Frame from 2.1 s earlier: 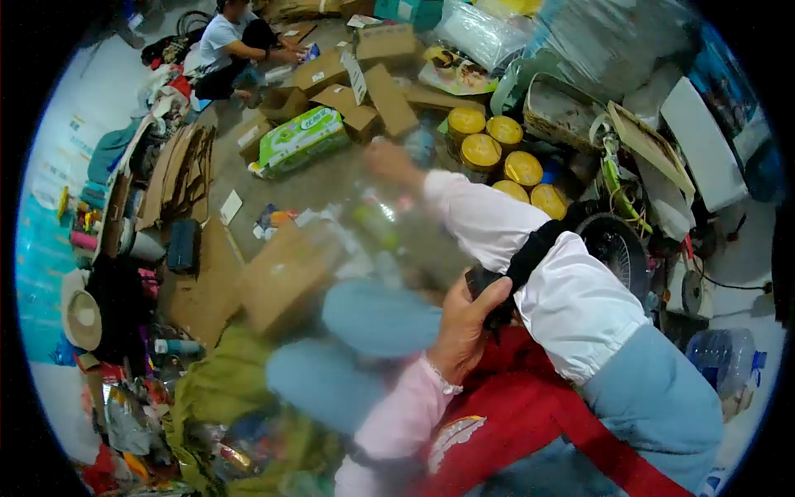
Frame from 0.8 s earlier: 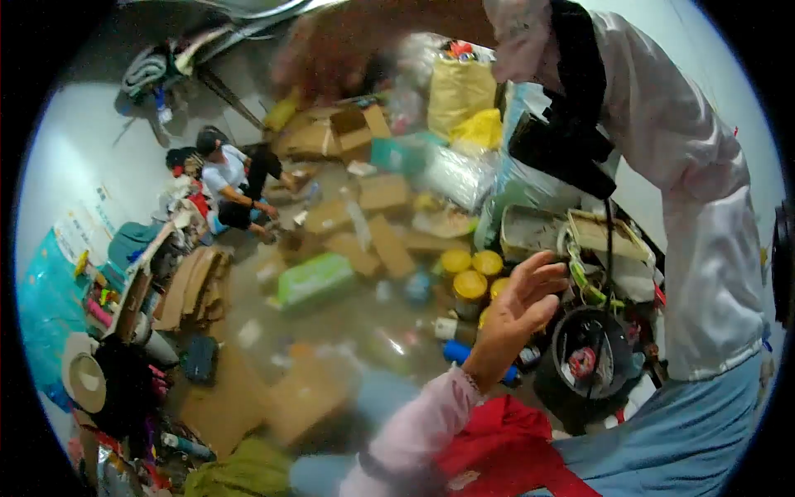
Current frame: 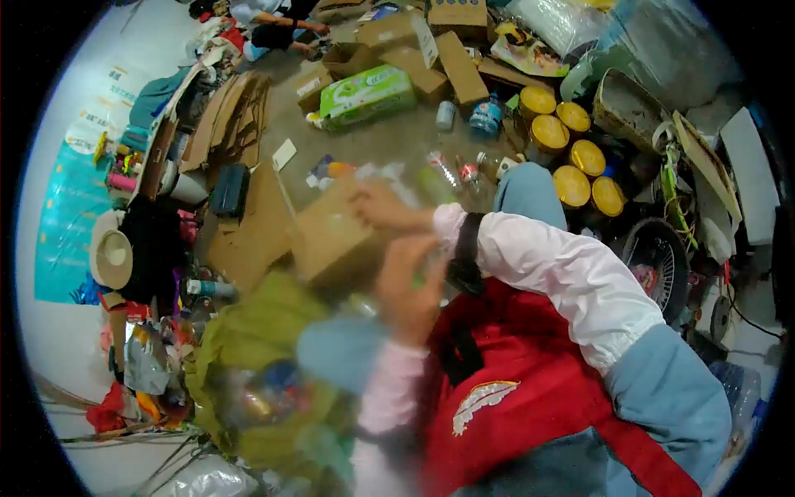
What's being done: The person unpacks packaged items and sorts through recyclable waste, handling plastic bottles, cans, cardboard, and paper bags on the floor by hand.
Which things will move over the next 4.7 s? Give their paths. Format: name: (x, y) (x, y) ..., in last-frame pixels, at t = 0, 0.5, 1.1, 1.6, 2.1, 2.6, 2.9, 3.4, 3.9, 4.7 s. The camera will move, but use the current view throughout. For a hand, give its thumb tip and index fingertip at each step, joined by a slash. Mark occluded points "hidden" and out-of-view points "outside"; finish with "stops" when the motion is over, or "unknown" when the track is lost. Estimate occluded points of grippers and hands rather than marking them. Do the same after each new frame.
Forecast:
left hand: (438, 255)/(431, 247) (452, 271)/(452, 265) (442, 205)/(439, 203) (473, 267)/(479, 265) (399, 244)/(412, 233) (512, 239)/(482, 189) (489, 234)/(467, 203) (513, 223)/(490, 195) (469, 206)/(510, 181) (311, 215)/(289, 203)
right hand: (357, 203)/(349, 198) (375, 210)/(368, 211) (401, 285)/(399, 284) (409, 314)/(408, 311) (374, 149)/(375, 149) (425, 107)/(423, 112) (432, 97)/(423, 99) (382, 96)/(382, 92) (396, 117)/(387, 110) (330, 321)/(323, 319)

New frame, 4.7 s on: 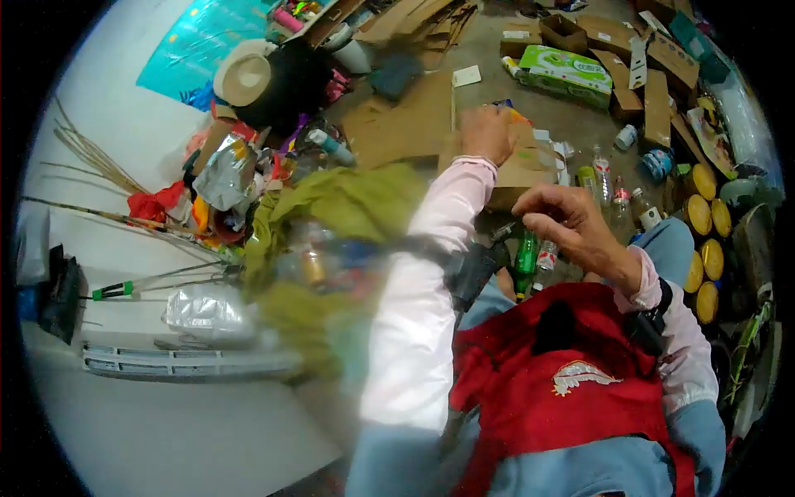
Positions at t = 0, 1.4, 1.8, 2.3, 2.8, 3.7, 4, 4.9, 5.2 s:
left hand: (516, 133)/(502, 110) (524, 182)/(518, 176) (544, 178)/(538, 173) (555, 161)/(550, 160) (542, 242)/(539, 241) (578, 287)/(582, 276) (508, 175)/(514, 167) (407, 115)/(417, 111) (407, 101)/(416, 102)
right hand: (530, 220)/(522, 215) (522, 215)/(525, 199) (508, 146)/(510, 142) (538, 166)/(537, 161) (533, 182)/(534, 170) (470, 298)/(460, 301) (458, 167)/(449, 157) (463, 262)/(457, 242) (491, 225)/(488, 221)

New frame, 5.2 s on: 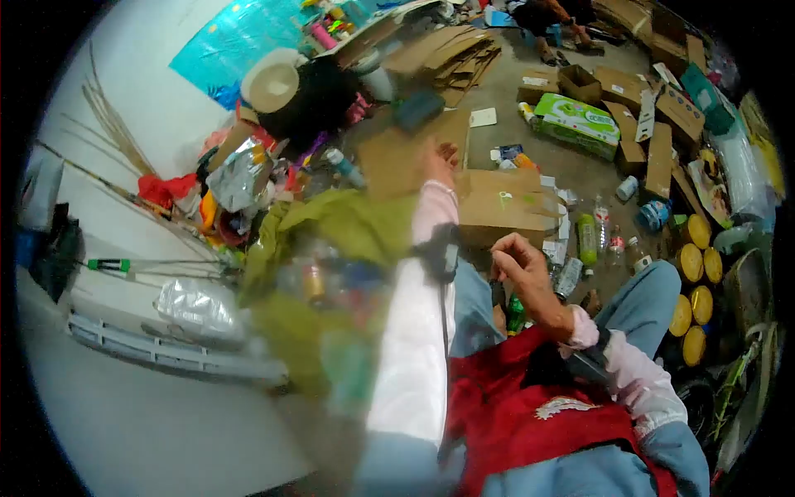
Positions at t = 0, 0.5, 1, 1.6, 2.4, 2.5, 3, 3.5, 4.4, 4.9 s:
brown paper bag stuffed with paper: (502, 207) (502, 207) (502, 207) (502, 207) (502, 207) (502, 207) (502, 207) (502, 207) (508, 194) (499, 178)
left hand: (431, 136)/(439, 138) (455, 167)/(447, 157) (413, 133)/(417, 135) (424, 117)/(453, 107) (514, 162)/(522, 167) (565, 221)/(566, 215) (627, 255)/(641, 264) (395, 199)/(412, 191) (542, 220)/(542, 219) (506, 199)/(511, 197)
right hand: (496, 255)/(494, 252) (435, 293)/(432, 283) (430, 361)/(430, 356) (486, 252)/(489, 230) (598, 189)/(582, 191) (616, 177)/(598, 177) (624, 155)/(605, 151) (686, 201)/(676, 199) (589, 239)/(587, 245) (559, 214)/(561, 212)

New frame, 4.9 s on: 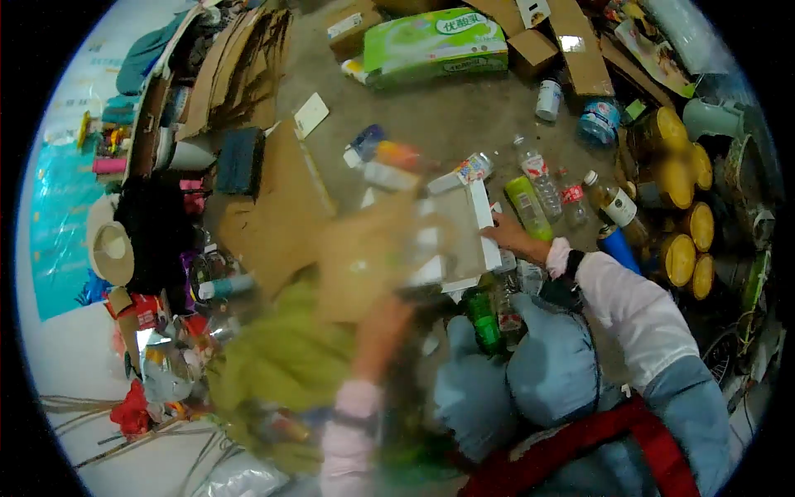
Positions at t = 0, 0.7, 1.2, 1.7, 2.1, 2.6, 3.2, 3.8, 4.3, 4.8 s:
brown paper bag stuffed with paper: (370, 258) (422, 318) (351, 357) (398, 309) (498, 244) hidden (714, 99) (491, 105) (480, 114) (519, 107)
left hand: (400, 316)/(405, 309) (407, 354)/(403, 352) (389, 331)/(365, 314) (491, 309)/(505, 295) (421, 379)/(411, 343) (368, 415)/(361, 399) (346, 436)/(340, 419) (364, 265)/(361, 257) (363, 214)/(357, 212) (386, 136)/(374, 127)
right hand: (483, 232)/(483, 218) (445, 267)/(439, 244) (421, 300)/(437, 239) (481, 276)/(473, 254) (595, 203)/(597, 186) (654, 262)/(655, 250) (656, 203)/(658, 194) (572, 108)/(577, 104) (538, 146)/(542, 139) (564, 146)/(568, 140)

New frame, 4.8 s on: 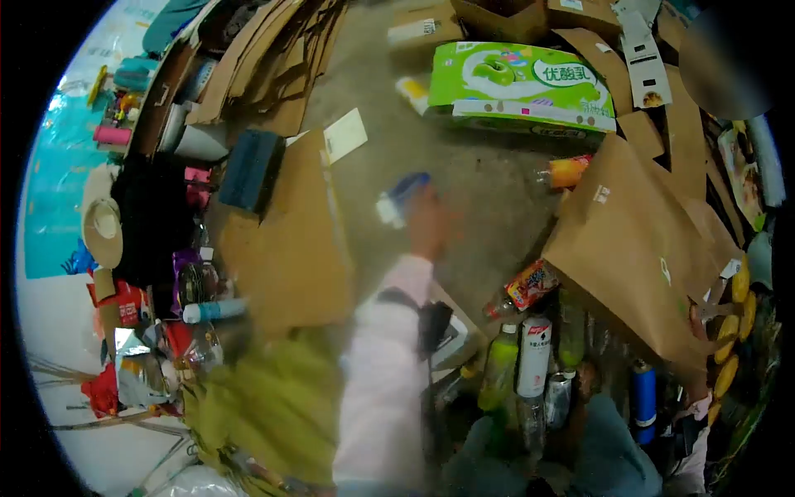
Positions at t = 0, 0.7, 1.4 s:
brown paper bag stuffed with paper: (640, 255) (600, 265) (537, 236)
small blue packet: (409, 190) (441, 243) hidden
left hand: (451, 210)/(436, 191) (454, 271)/(451, 243) (429, 284)/(429, 266)
right hand: (661, 320)/(666, 307) (650, 328)/(657, 309) (596, 300)/(590, 295)

